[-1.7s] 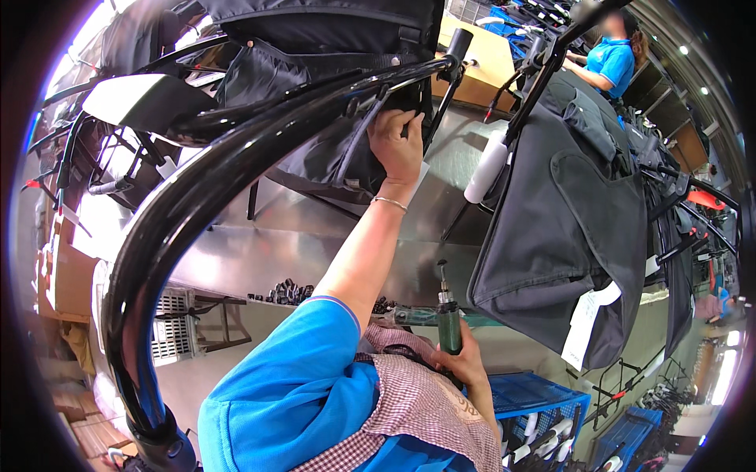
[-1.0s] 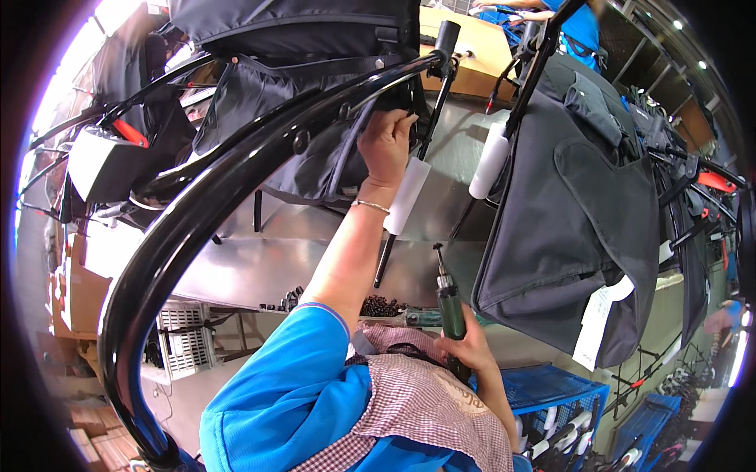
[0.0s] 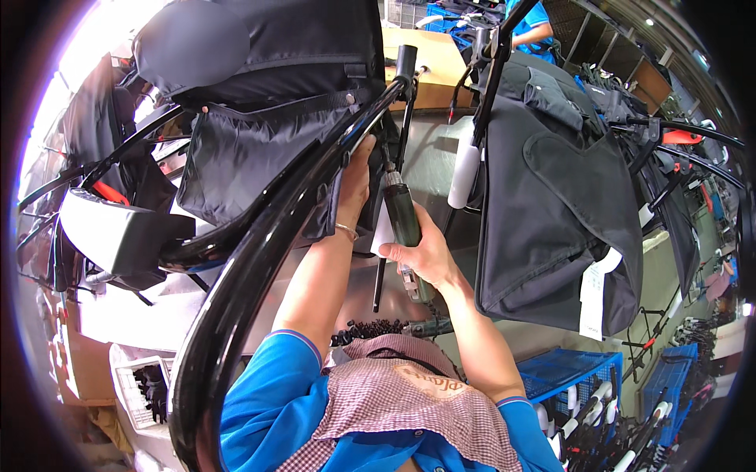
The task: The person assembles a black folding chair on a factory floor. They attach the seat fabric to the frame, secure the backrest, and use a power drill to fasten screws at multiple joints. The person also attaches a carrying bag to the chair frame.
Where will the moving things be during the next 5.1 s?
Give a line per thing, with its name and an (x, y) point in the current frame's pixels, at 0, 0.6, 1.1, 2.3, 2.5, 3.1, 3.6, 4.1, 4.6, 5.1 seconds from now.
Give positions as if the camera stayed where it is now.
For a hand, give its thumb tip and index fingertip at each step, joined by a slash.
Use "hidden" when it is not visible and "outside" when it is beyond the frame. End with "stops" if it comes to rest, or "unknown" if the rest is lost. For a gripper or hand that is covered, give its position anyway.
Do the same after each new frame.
green electric screwdriver: (400, 215) (401, 205) (405, 206) (396, 205) (404, 198) (407, 202) (401, 200) (387, 185) (458, 334) (437, 300)
left hand: (369, 139)/(363, 132) (376, 144)/(369, 136) (369, 133)/(364, 128) (373, 135)/(370, 131) (376, 138)/(370, 129) (376, 142)/(371, 132) (371, 134)/(366, 128) (372, 127)/(369, 123) (516, 246)/(511, 259) outside/(592, 445)
right hand: (380, 252)/(397, 207) (376, 245)/(403, 194) (380, 243)/(401, 194) (377, 229)/(387, 202) (380, 241)/(406, 184) (384, 243)/(410, 185) (399, 219)/(390, 206) (373, 198)/(377, 194) (440, 302)/(436, 302) (425, 333)/(418, 322)

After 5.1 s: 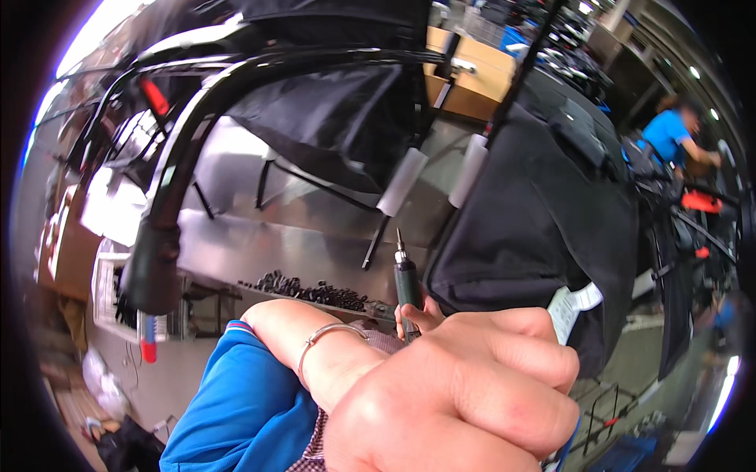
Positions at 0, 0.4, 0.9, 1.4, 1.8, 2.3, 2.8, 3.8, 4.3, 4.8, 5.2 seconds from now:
green electric screwdriver: (408, 287) (372, 268) (343, 252) hidden hidden hidden hidden (325, 253) stops
black folding stroller chair: (313, 83) (313, 83) (313, 83) (313, 83) (313, 83) (313, 83) (299, 83) (225, 76) (303, 76) (251, 108) (200, 84)
black folding stroller chair: (136, 112) (136, 112) (136, 112) (124, 112) (99, 127) (84, 125) stops
left hand: outside/(473, 469) (365, 333)/(333, 328) (168, 179)/(161, 194) (151, 171)/(145, 164) (117, 193)/(114, 187) (99, 178)/(97, 170) (297, 147)/(305, 139) (217, 142)/(218, 135) (263, 129)/(263, 131) (223, 163)/(228, 150) (226, 17)/outside
right hand: (383, 311)/(383, 302) (346, 306)/(345, 282) (348, 271)/(359, 250) (201, 162)/(224, 140) (149, 183)/(160, 166) (156, 104)/(154, 102) (97, 143)/(99, 159) (283, 255)/(293, 258) (427, 223)/(450, 225) (195, 184)/(194, 145) (212, 180)/(207, 173)

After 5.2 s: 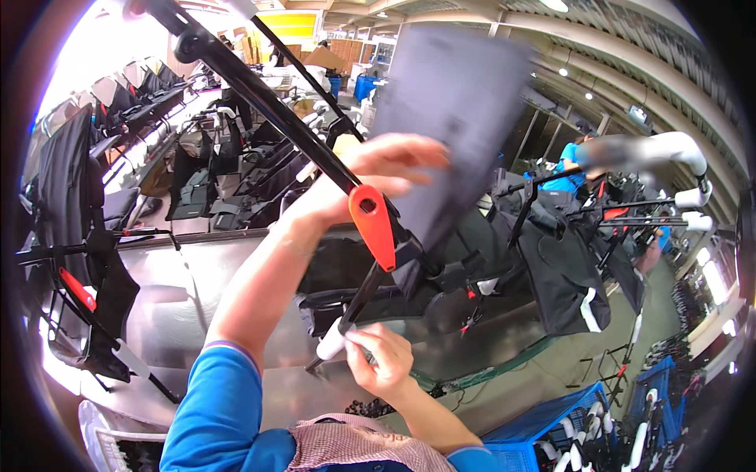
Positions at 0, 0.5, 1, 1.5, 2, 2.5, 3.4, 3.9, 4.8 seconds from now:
black folding stroller chair: (408, 254) (404, 249) (346, 247) (323, 239) (308, 239) stops
black strap with buckle: hidden hidden hidden hidden hidden hidden (132, 438) (206, 395) (255, 384)
left hand: (412, 183)/(434, 150) (317, 243)/(303, 246) (255, 276)/(238, 289) (354, 319)/(336, 322) (287, 398)/(285, 392) outside (121, 443)/(126, 443) (161, 410)/(169, 402) (253, 395)/(243, 373)
right hand: (351, 341)/(354, 335) (335, 322)/(346, 318) (344, 309)/(346, 320) (403, 260)/(397, 273) (437, 257)/(421, 258) (355, 388)/(363, 393) (292, 409)/(298, 410) (244, 417)/(228, 383) (264, 380)/(261, 368)

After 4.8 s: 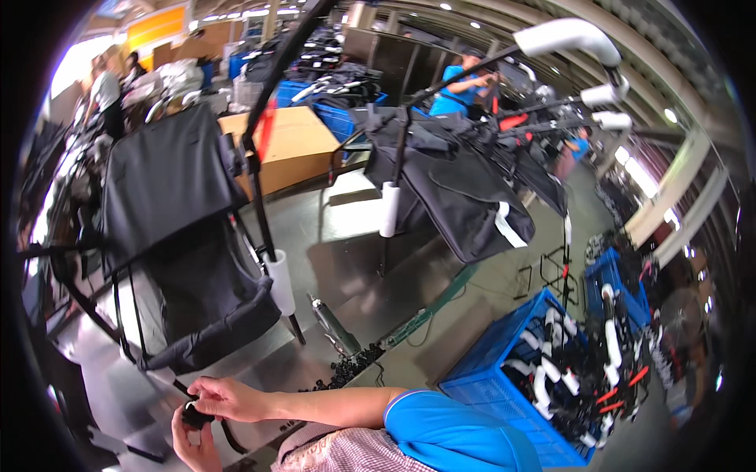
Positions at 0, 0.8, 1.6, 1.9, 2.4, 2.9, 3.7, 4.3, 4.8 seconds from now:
black folding stroller chair: (189, 236) (189, 236) (189, 236) (189, 236) (199, 238) (180, 234) (164, 234) (167, 244) (179, 234)
black strap with buckle: (197, 415) (211, 418) (243, 357) (276, 363) (237, 290) (212, 291) (150, 131) (146, 142) (158, 130)
left hand: (203, 426)/(184, 408) (229, 438)/(212, 410) (203, 404)/(203, 392) (230, 350)/(228, 338) (140, 180)/(113, 180) (104, 119)/(85, 120) (83, 157)/(84, 152) (90, 166)/(90, 166) (96, 199)/(92, 202)
right hand: (198, 410)/(194, 397) (233, 415)/(235, 419) (262, 363)/(254, 346) (251, 357)/(247, 354) (225, 283)/(229, 278) (220, 285)/(224, 284) (108, 137)/(114, 136) (105, 169)/(107, 160) (153, 132)/(161, 122)

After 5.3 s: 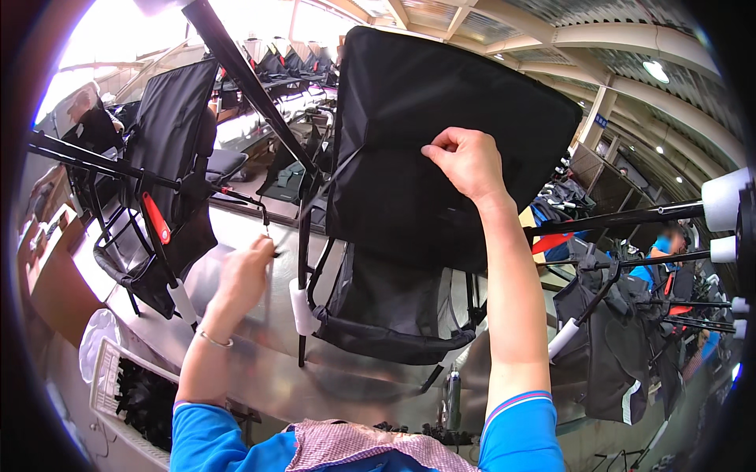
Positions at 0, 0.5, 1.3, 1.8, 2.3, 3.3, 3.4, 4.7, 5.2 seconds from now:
black folding stroller chair: (402, 248) (402, 248) (402, 248) (372, 262) (248, 246) (196, 233) stops
black strap with buckle: hidden hidden hidden hidden hidden (181, 401) (181, 401) (312, 389) (313, 381)
left hand: (261, 261)/(267, 256) (201, 283)/(198, 280) (326, 331)/(330, 297) (309, 351)/(302, 341) (172, 322)/(167, 311) (183, 404)/(182, 399) (177, 402)/(177, 396) (305, 406)/(304, 376) (319, 398)/(309, 372)
right hand: (429, 149)/(438, 151) (425, 124)/(447, 146) (512, 290)/(526, 283) (488, 299)/(474, 298) (304, 281)/(313, 260) (297, 355)/(296, 339) (296, 358)/(294, 342) (313, 397)/(313, 372) (326, 395)/(329, 380)

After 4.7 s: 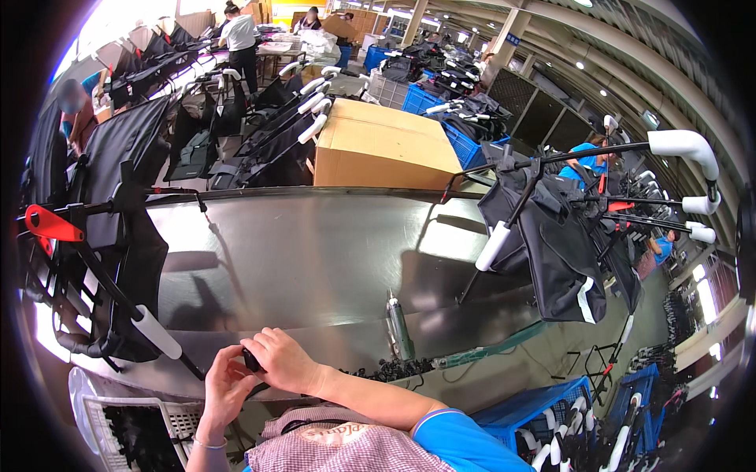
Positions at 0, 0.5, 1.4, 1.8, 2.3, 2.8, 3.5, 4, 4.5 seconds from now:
black folding stroller chair: (549, 236) (549, 236) (549, 236) (549, 236) (549, 236) (577, 235) (546, 196) (513, 211) (439, 210)
black strap with buckle: (252, 360) (247, 351) (279, 365) (299, 340) (378, 334) (457, 301) (540, 259) (494, 294) (439, 309)
left hand: (251, 379)/(239, 349) (257, 367)/(240, 342) (251, 379)/(250, 368) (198, 362)/(199, 362) (386, 312)/(391, 305) (490, 209)/(509, 198) (517, 204)/(507, 212) (425, 174)/(422, 174) (326, 176)/(329, 183)
right hand: (256, 368)/(245, 342) (265, 362)/(262, 345) (299, 353)/(291, 362) (396, 310)/(399, 308) (395, 331)/(389, 331) (576, 282)/(590, 278) (559, 233)/(550, 236) (526, 260)/(518, 260) (461, 269)/(453, 273)

